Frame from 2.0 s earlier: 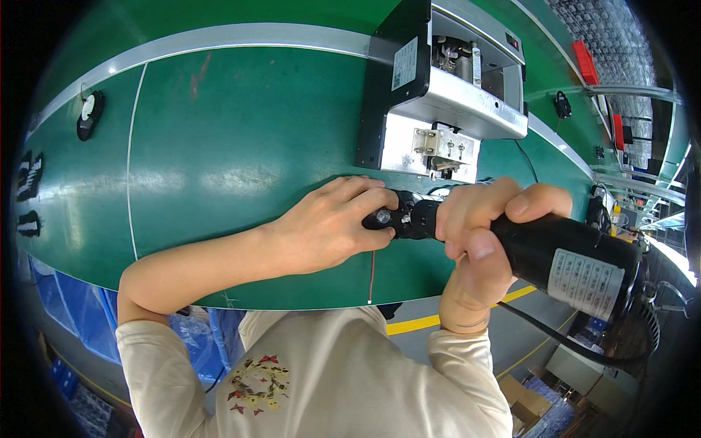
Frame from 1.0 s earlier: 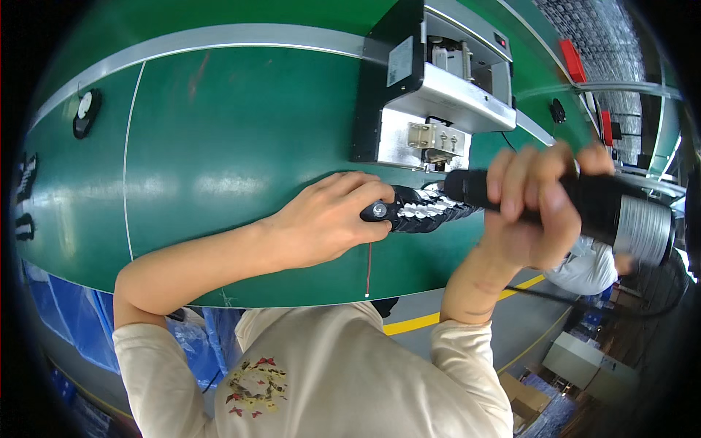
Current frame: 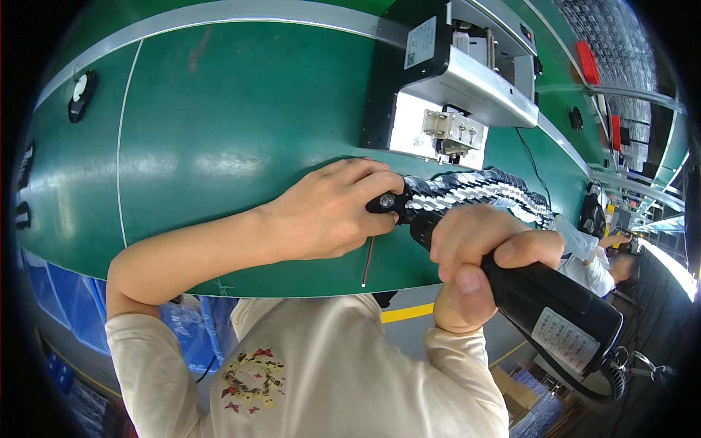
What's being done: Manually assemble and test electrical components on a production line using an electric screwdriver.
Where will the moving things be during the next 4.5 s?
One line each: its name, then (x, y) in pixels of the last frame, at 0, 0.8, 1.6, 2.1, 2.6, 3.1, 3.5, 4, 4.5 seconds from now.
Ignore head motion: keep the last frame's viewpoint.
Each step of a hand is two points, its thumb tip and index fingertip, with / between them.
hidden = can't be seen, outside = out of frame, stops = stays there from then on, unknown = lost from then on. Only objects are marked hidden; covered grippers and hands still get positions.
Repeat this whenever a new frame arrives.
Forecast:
black electric screwdriver: (517, 285) (592, 269) (586, 273) (581, 271) (581, 271) (583, 273) (590, 271) (591, 272) (613, 230)
black round module with red wire: (386, 200) (391, 256) (271, 173) outside stops
black round module with red wire: (82, 95) (82, 95) (82, 95) (84, 87) (158, 121) (196, 134) (382, 194) (391, 195) (381, 194)
left hand: (371, 229)/(386, 222) (321, 276)/(334, 224) (231, 213)/(263, 148) (101, 95)/(93, 63) (137, 85)/(155, 85) (211, 167)/(209, 146) (371, 223)/(383, 213) (377, 221)/(395, 214) (370, 221)/(384, 214)
right hand: (450, 270)/(511, 250) (588, 277)/(619, 246) (568, 275)/(599, 252) (561, 275)/(593, 250) (560, 275)/(592, 248) (565, 281)/(598, 249) (561, 277)/(607, 239) (560, 281)/(607, 246) (602, 218)/(653, 164)

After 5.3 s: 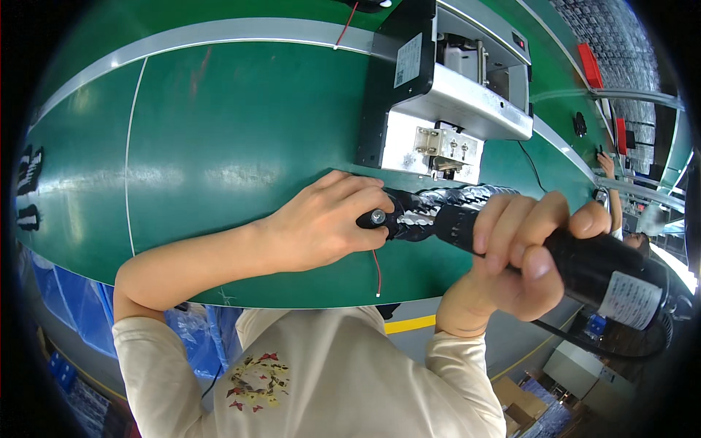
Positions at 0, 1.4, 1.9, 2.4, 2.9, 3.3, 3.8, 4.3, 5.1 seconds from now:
black electric screwdriver: (553, 257) (593, 211) (522, 291) (492, 308) (506, 304) (573, 320) (566, 305) (536, 279) (478, 265)
black round module with red wire: (377, 216) (381, 218) (373, 219) (374, 218) (379, 218) (330, 282) (268, 116) outside outside
left hand: (368, 242)/(377, 235) (361, 238)/(373, 235) (369, 240)/(374, 234) (368, 245)/(374, 237) (364, 244)/(377, 235) (302, 278)/(339, 260) (257, 133)/(285, 85) (255, 53)/outside (255, 46)/outside
right hand: (534, 261)/(588, 207) (582, 188)/(628, 137) (501, 289)/(566, 246) (434, 290)/(499, 274) (437, 283)/(494, 251) (575, 370)/(640, 287) (581, 344)/(623, 274) (547, 322)/(591, 269) (473, 336)/(509, 272)

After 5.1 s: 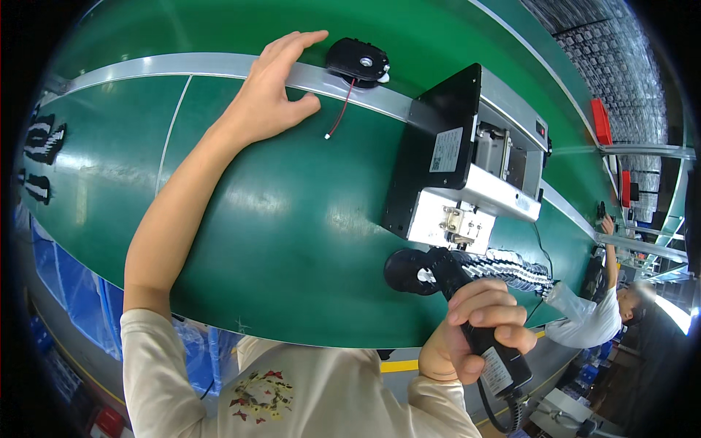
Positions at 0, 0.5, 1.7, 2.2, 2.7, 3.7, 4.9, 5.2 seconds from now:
black electric screwdriver: (479, 323) (478, 314) (645, 272) (662, 287) (640, 301) (626, 235) (635, 214) (623, 195)
left hand: (302, 92)/(323, 33) (302, 101)/(333, 49) (301, 88)/(325, 38) (321, 94)/(336, 61) (397, 86)/(414, 78) (361, 71)/(372, 54) (366, 77)/(379, 63) unknown

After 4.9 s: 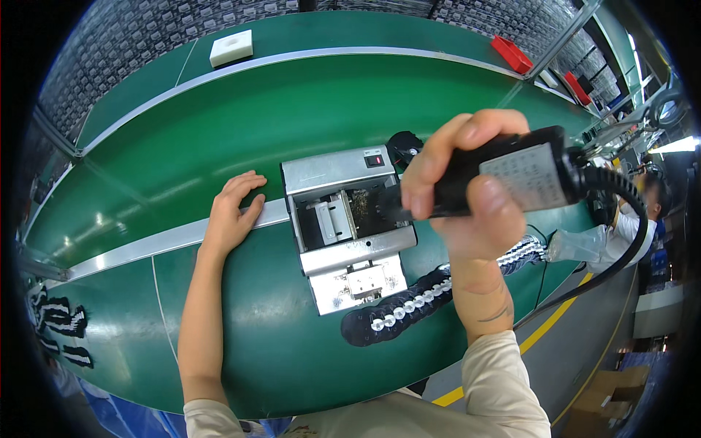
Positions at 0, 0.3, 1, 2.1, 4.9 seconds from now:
black electric screwdriver: (476, 181) (444, 175) (432, 162) (491, 173) (603, 313)
right hand: (482, 180)/(466, 124) (410, 182)/(419, 129) (390, 160)/(409, 135) (532, 134)/(515, 120) unknown

